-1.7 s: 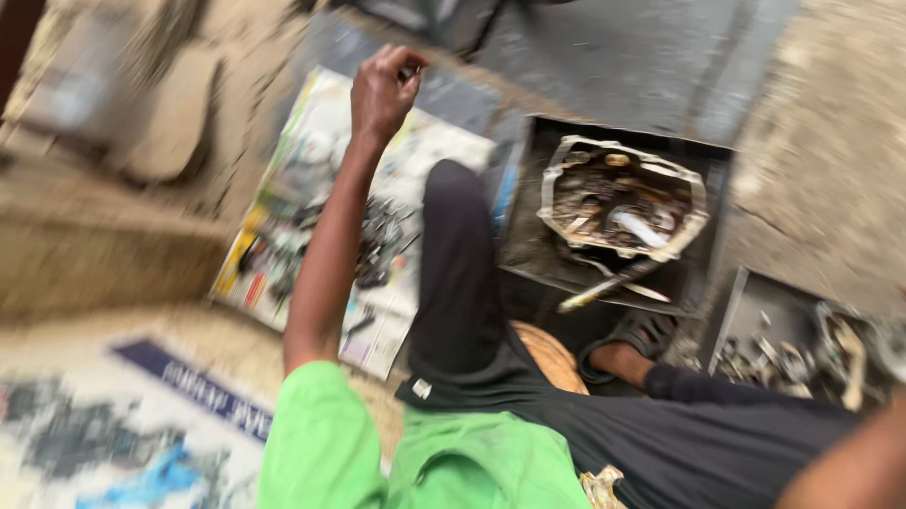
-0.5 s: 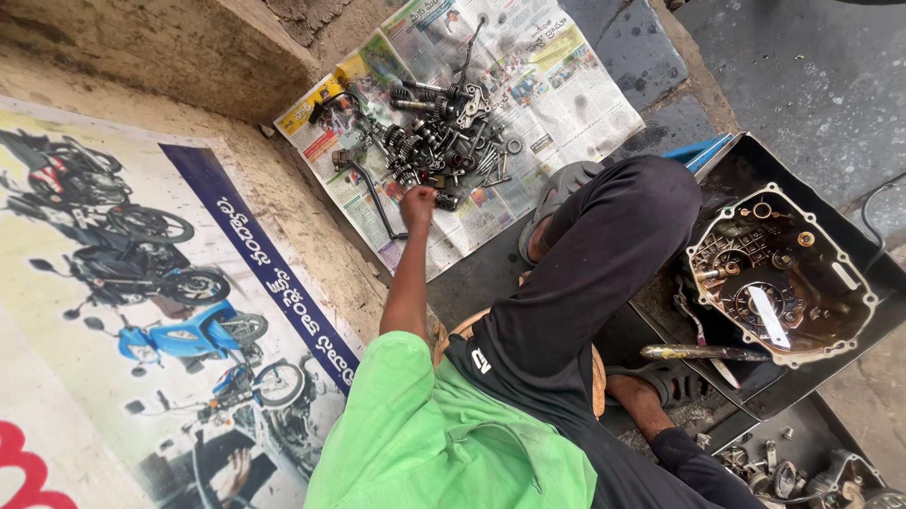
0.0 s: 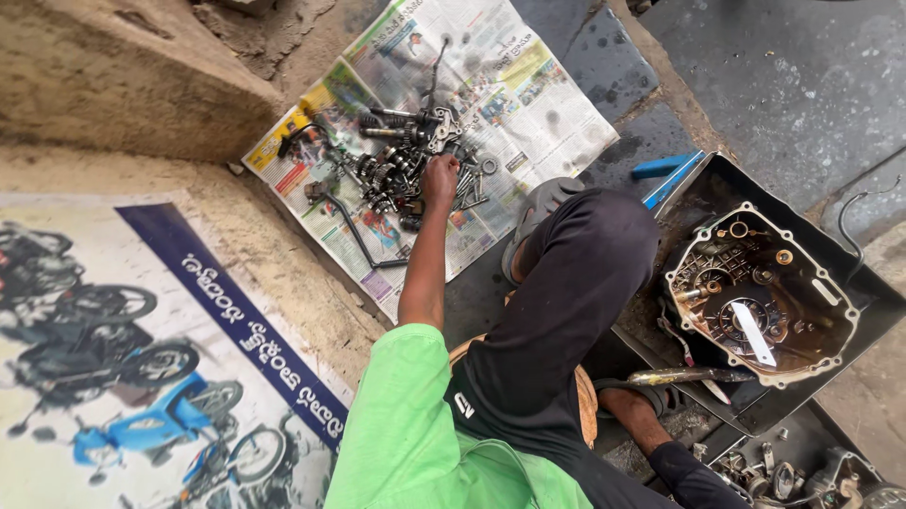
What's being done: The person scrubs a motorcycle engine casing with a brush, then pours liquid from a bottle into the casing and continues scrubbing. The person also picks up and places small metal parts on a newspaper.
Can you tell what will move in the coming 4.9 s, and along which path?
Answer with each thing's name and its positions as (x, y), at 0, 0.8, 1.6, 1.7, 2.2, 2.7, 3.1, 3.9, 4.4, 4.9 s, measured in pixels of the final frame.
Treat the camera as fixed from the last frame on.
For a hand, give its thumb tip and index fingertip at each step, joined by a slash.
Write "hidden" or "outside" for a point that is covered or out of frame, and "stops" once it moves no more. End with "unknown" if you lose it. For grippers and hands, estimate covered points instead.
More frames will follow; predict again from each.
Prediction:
flat metal blade strip: (752, 332) (752, 332) (752, 332) (752, 332) (723, 318) (815, 384) outside (791, 412) (790, 404) (792, 404)
left hand: (454, 151)/(448, 152) (446, 124)/(435, 117) (751, 312)/(756, 305) (733, 300)/(742, 305) (745, 296)/(740, 307) (808, 316)/(795, 310) (895, 440)/(886, 425) (717, 262)/(711, 248) (718, 265)/(710, 254) (719, 331)/(706, 315)
right hand: (605, 400)/(609, 380) (619, 405)/(622, 386) outside (892, 458)/outside (903, 474)/outside (888, 468)/outside (873, 457)/(873, 451) (783, 396)/(788, 398) (791, 401)/(787, 404) (869, 407)/(880, 409)

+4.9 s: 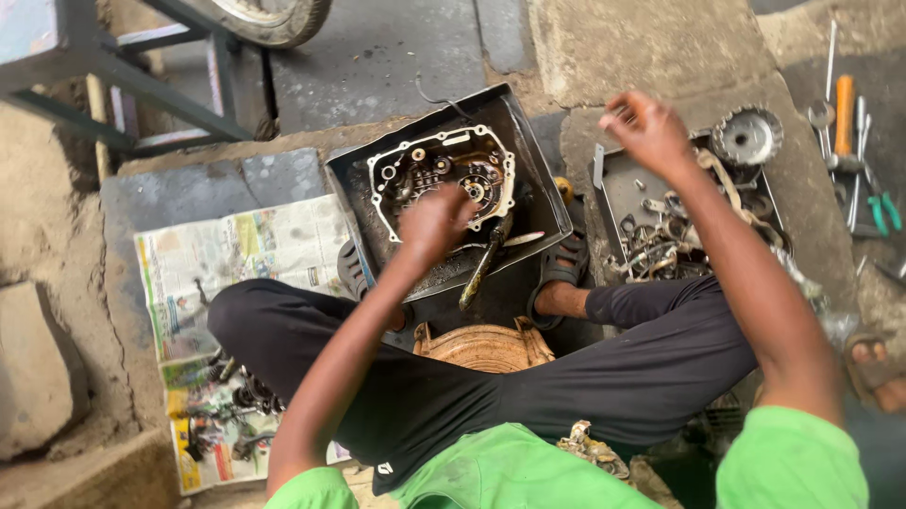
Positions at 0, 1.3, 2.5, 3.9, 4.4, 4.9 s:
metal engine casing: (442, 181) (412, 175) (416, 192) (459, 210) (437, 173) (423, 187)
wide brush with worn yellow handle: (486, 262) (485, 211) (519, 186) (536, 202) (527, 198) (520, 188)
left hand: (475, 205)/(467, 205) (412, 98)/(401, 111) (367, 183)/(374, 180) (503, 261)/(515, 248) (430, 228)/(393, 157) (385, 204)/(380, 159)
right hand: (598, 122)/(612, 111) (495, 249)/(473, 233) (510, 193)/(505, 172) (508, 196)/(510, 170) (500, 192)/(502, 163) (498, 178)/(495, 151)

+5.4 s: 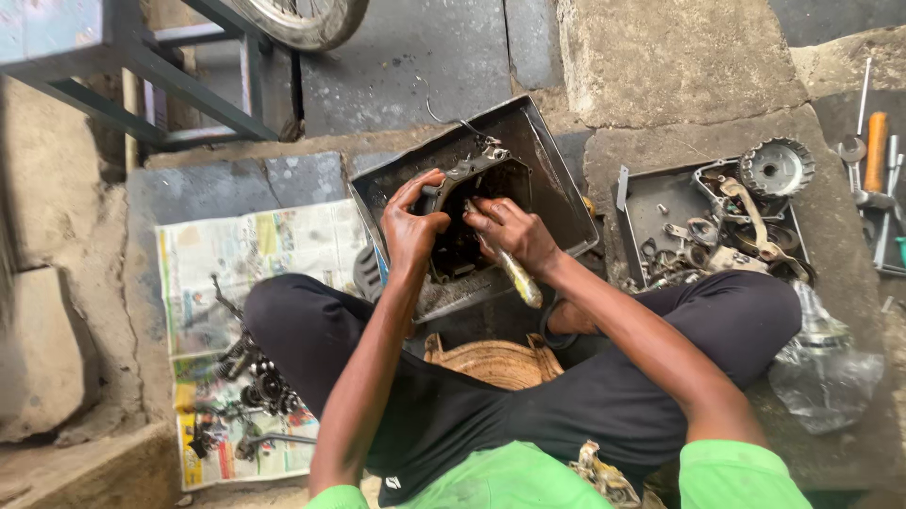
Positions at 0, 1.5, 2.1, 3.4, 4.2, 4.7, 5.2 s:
metal engine casing: (474, 209) (469, 201) (477, 204) (477, 210) (453, 197) (469, 204) (471, 209)
wide brush with worn yellow handle: (507, 260) (540, 215) (512, 234) (546, 193) (488, 259) (496, 246) (557, 216)
left hand: (438, 220)/(438, 181) (435, 220)/(431, 181) (447, 227)/(443, 188) (444, 225)/(441, 186) (410, 227)/(412, 184) (425, 224)/(425, 181) (424, 224)/(424, 183)
right hand: (483, 236)/(471, 215) (506, 212)/(510, 189) (490, 228)/(492, 207) (519, 211)/(524, 199) (463, 252)/(453, 227) (480, 257)/(466, 233) (529, 217)/(521, 195)

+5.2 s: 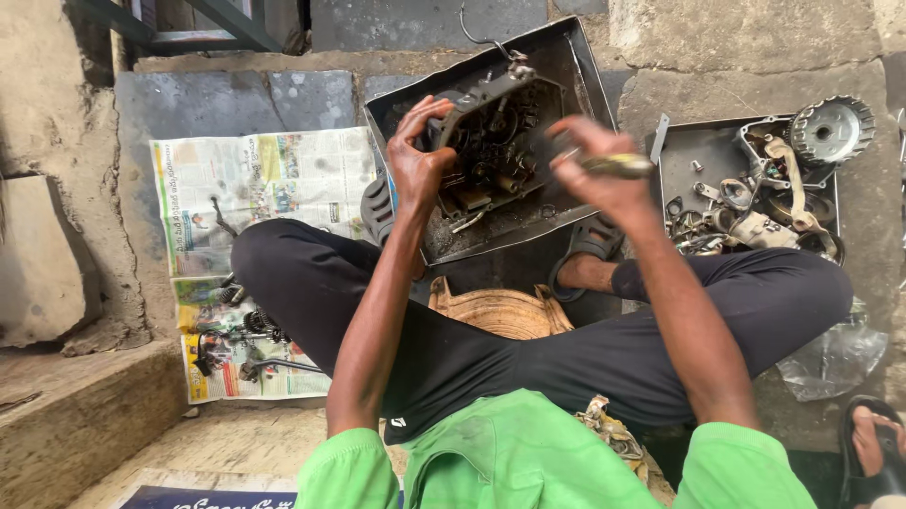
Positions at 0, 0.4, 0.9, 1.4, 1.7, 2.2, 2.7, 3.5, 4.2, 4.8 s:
wide brush with worn yellow handle: (592, 161) (579, 161) (563, 196) (602, 176) (602, 177) (605, 167) (594, 188) (583, 182) (561, 171) (569, 162)
left hand: (446, 159)/(450, 112) (449, 154)/(452, 107) (453, 149)/(456, 105) (444, 158)/(446, 114) (444, 161)/(444, 117) (458, 168)/(460, 123) (462, 171)/(460, 126) (464, 168)/(463, 125) stops
right hand: (561, 160)/(554, 135) (549, 151)/(555, 126) (544, 171)/(548, 141) (575, 167)/(583, 148) (575, 166)/(582, 146) (574, 159)/(586, 142) (573, 163)/(587, 144) (550, 165)/(554, 135) (539, 148)/(546, 119) (541, 138)/(547, 116)

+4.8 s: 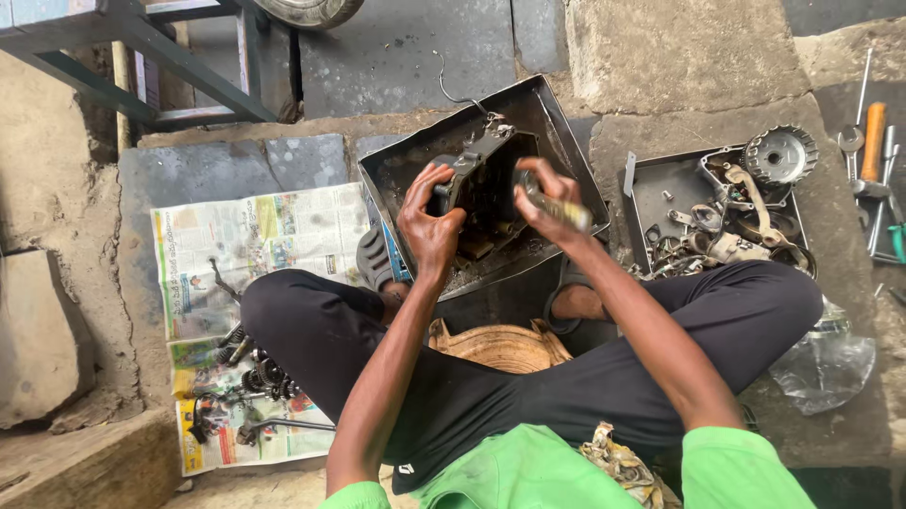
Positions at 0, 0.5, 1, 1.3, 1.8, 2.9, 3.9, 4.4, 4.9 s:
wide brush with worn yellow handle: (549, 204) (535, 209) (539, 215) (546, 213) (557, 189) (567, 195) (551, 214) (554, 211) (579, 191)
left hand: (455, 216)/(452, 175) (459, 209)/(453, 170) (463, 210)/(458, 170) (466, 210)/(463, 171) (453, 210)/(449, 172) (465, 213)/(463, 175) (464, 217)/(461, 176) (461, 214)/(461, 177) (427, 207)/(421, 165)
right hand: (522, 184)/(525, 164) (518, 184)/(519, 157) (519, 188)/(517, 165) (526, 201)/(523, 173) (518, 187)/(524, 169) (530, 187)/(541, 170) (517, 194)/(529, 176) (543, 175)/(555, 162) (546, 180)/(558, 161)

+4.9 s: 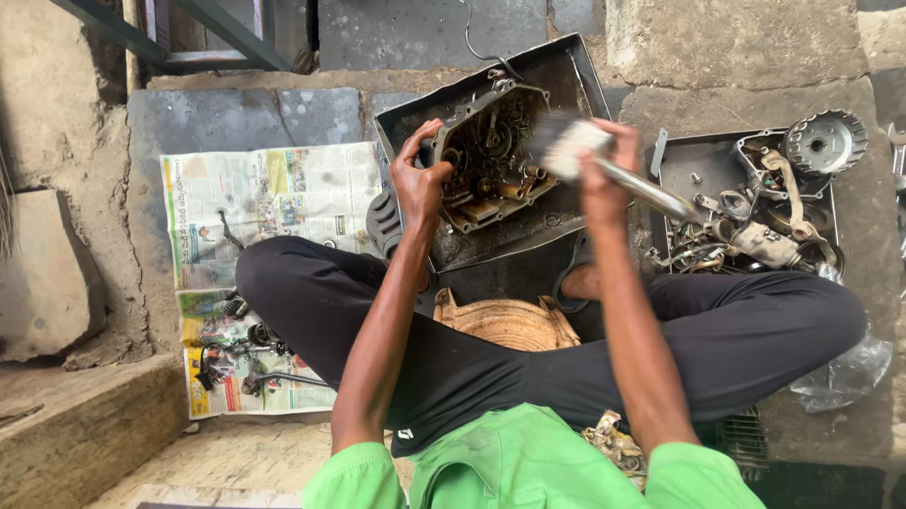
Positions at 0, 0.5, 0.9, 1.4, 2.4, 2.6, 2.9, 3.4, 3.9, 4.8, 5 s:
metal engine casing: (493, 156) (502, 146) (506, 156) (513, 153) (498, 143) (494, 153) stops
wide brush with worn yellow handle: (606, 165) (528, 197) (554, 165) (564, 175) (543, 180) (669, 151) (713, 159) (729, 193) (734, 205) (568, 215) (564, 219)
left hand: (443, 172)/(440, 127) (458, 182)/(456, 140) (465, 185)/(468, 140) (474, 183)/(475, 139) (453, 177)/(445, 130) (443, 174)/(426, 137) (442, 178)/(423, 146) (510, 197)/(525, 169) (466, 146)/(475, 140) (445, 114)/(440, 98) (432, 117)/(426, 103)
right hand: (571, 152)/(586, 132) (502, 167)/(511, 144) (506, 157)/(514, 139) (523, 166)/(528, 149) (509, 183)/(511, 162) (631, 151)/(634, 128) (678, 150)/(684, 122) (683, 166)/(707, 132) (685, 171)/(706, 150) (594, 205)/(584, 162) (590, 204)/(577, 164)

